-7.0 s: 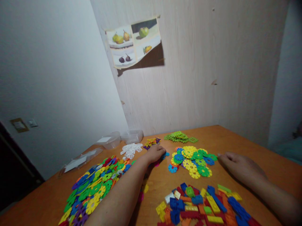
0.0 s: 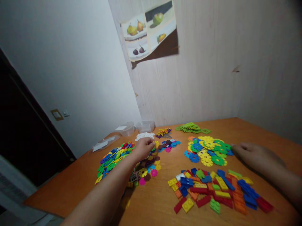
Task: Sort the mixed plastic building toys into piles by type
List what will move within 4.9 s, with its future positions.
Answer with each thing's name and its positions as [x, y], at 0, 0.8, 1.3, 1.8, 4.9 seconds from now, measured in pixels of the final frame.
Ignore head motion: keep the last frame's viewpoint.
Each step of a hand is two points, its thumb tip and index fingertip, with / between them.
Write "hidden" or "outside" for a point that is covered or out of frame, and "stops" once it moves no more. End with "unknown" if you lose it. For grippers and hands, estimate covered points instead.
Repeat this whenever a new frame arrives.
small yellow flower disc: [156, 144] [189, 154] [191, 156] [191, 156] hidden
left hand: [155, 144]/[153, 148] [188, 159]/[186, 159] [176, 150]/[173, 149] [144, 157]/[148, 153] [136, 163]/[138, 164]
right hand: [232, 145]/[237, 155] [230, 146]/[237, 157] [225, 147]/[230, 154] unknown

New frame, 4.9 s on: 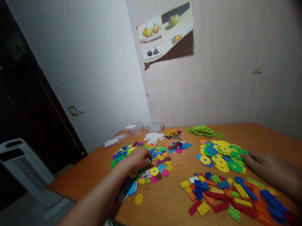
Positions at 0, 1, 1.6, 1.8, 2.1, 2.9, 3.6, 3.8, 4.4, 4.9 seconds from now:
pile of multicolored building bricks: [231, 198] [231, 198] [231, 198] [231, 198] [231, 198] [231, 198] [231, 198] [236, 196] [238, 198] [218, 198]
yellow flower disc: hidden [199, 158] [205, 157] [204, 154] [204, 153] [203, 157] stops
left hand: [146, 161]/[148, 162] [194, 157]/[195, 154] [213, 166]/[203, 154] [208, 162]/[202, 154] [210, 161]/[202, 154] [189, 156]/[187, 153] [179, 173]/[178, 170] [221, 214]/[210, 175] outside/[234, 180] outside/[219, 183]

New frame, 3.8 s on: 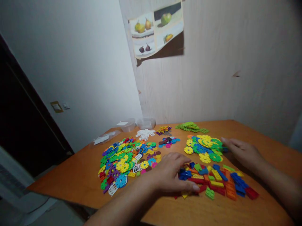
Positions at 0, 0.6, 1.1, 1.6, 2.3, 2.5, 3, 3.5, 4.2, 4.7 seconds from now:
pile of multicolored building bricks: [212, 181] [215, 183] [198, 183] [189, 179] [182, 179] [159, 183] stops
pink round disc: [154, 165] [154, 165] [154, 165] [154, 165] [154, 165] [154, 165] [154, 165] [153, 167] [162, 150] [168, 148]
left hand: [199, 196]/[193, 165] [219, 218]/[212, 168] [201, 206]/[200, 172] [190, 208]/[188, 170] [191, 205]/[186, 164] [175, 172]/[173, 151] [103, 151]/[107, 152] unknown

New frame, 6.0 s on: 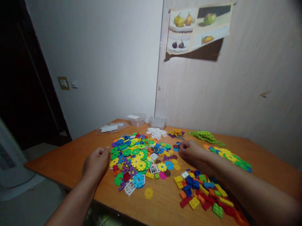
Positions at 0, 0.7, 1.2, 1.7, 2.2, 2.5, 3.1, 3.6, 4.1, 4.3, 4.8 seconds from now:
brown round disc: [175, 157] [174, 156] [175, 149] [188, 148] hidden hidden hidden hidden hidden hidden hidden
yellow round disc: [175, 162] [175, 162] [175, 162] [175, 162] [174, 163] [174, 161] [185, 153] [184, 153] [184, 154] hidden hidden
yellow round disc: [177, 167] [177, 167] [177, 167] [177, 167] [177, 167] [177, 167] [177, 167] [175, 163] [186, 151] hidden hidden

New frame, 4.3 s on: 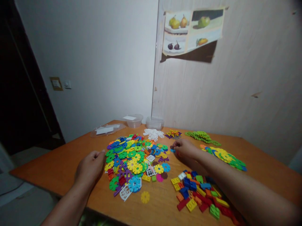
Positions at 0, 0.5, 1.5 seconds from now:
right hand: [177, 150]/[175, 150] [163, 147]/[162, 146] [175, 148]/[176, 148]

